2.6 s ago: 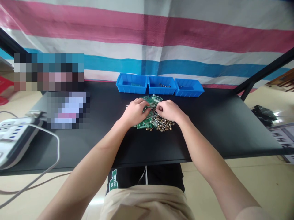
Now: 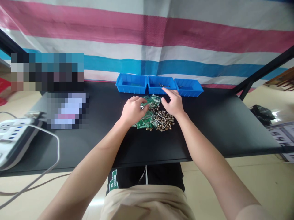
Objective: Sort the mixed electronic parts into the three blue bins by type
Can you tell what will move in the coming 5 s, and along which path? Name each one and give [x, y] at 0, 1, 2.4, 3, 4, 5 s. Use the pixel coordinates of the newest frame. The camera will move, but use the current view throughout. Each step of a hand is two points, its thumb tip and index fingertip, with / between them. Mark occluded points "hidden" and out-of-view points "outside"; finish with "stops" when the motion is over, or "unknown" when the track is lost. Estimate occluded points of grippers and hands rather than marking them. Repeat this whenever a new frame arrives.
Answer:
right hand: [164, 98]/[161, 88] [157, 108]/[160, 106] [151, 105]/[152, 104] [151, 109]/[146, 103] stops

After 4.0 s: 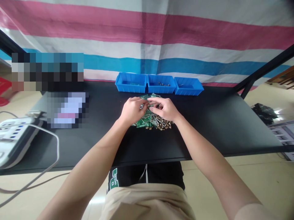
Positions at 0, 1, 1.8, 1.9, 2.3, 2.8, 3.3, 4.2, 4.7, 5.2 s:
small silver screw: [148, 102] [148, 103] [148, 103] [148, 103] [148, 102] [148, 103] [148, 103] [149, 101] [166, 84] hidden
right hand: [149, 109]/[146, 101] [150, 109]/[145, 101] [150, 109]/[145, 101] [150, 109]/[145, 101] [150, 110]/[146, 101] [150, 110]/[146, 101] [149, 109]/[146, 101] [151, 108]/[147, 100] [163, 98]/[165, 81] [161, 96]/[165, 84]

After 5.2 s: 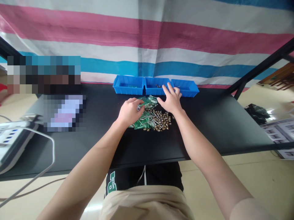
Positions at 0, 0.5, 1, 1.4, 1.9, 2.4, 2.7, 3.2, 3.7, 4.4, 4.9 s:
small silver screw: hidden hidden hidden [152, 105] [149, 106] [146, 102] [145, 103] [145, 102] [146, 103] [150, 96] hidden
left hand: [144, 105]/[144, 104] [145, 109]/[146, 105] [145, 109]/[146, 105] [145, 108]/[146, 104] [148, 107]/[150, 106] [144, 103]/[144, 104] stops
right hand: [158, 98]/[162, 86] [152, 112]/[153, 109] [154, 111]/[152, 111] [154, 106]/[152, 108] [150, 108]/[149, 111] [147, 107]/[145, 101] [147, 110]/[143, 103] [148, 109]/[144, 103] [148, 109]/[144, 103] [152, 104]/[149, 95] [159, 98]/[164, 83]

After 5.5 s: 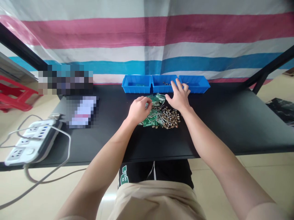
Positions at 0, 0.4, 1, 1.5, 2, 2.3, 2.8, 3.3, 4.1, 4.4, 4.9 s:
long silver screw: hidden hidden [159, 104] [159, 100] [156, 99] [156, 100] [169, 86] [192, 83] [186, 85] hidden hidden
left hand: [150, 103]/[151, 103] [149, 103]/[151, 103] [152, 105]/[152, 102] [157, 104]/[155, 102] [153, 101]/[152, 101] [153, 101]/[152, 102] [151, 100]/[151, 99] [151, 102]/[152, 101] [151, 103]/[151, 101] [152, 106]/[152, 103] [152, 108]/[153, 105]
right hand: [166, 95]/[171, 82] [160, 106]/[161, 102] [160, 105]/[159, 105] [159, 96]/[161, 97] [157, 100]/[158, 100] [158, 101]/[158, 102] [171, 90]/[170, 92] [191, 85]/[190, 88] [185, 85]/[185, 91] [161, 104]/[164, 102] [161, 109]/[160, 108]

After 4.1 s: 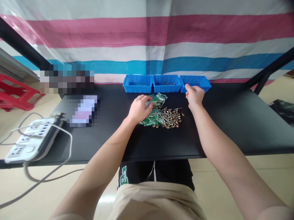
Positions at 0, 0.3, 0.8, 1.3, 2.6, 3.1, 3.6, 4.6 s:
long silver screw: hidden hidden [159, 107] [159, 107] [156, 101] [154, 101] [162, 94] hidden
right hand: [186, 84]/[187, 91] [162, 104]/[165, 102] [161, 108]/[160, 107] [161, 108]/[160, 107] [155, 103]/[155, 101] [156, 107]/[152, 101] [163, 97]/[161, 90] [162, 100]/[162, 94]

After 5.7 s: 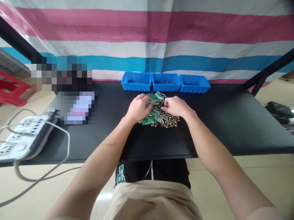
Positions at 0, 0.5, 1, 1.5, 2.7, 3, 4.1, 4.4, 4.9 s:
small silver screw: hidden hidden [160, 107] [161, 101] [153, 100] [153, 101] [166, 83] stops
right hand: [162, 108]/[166, 108] [164, 108]/[162, 108] [162, 108]/[162, 108] [161, 103]/[161, 104] [155, 104]/[152, 99] [156, 105]/[152, 100] [167, 96]/[166, 84] stops

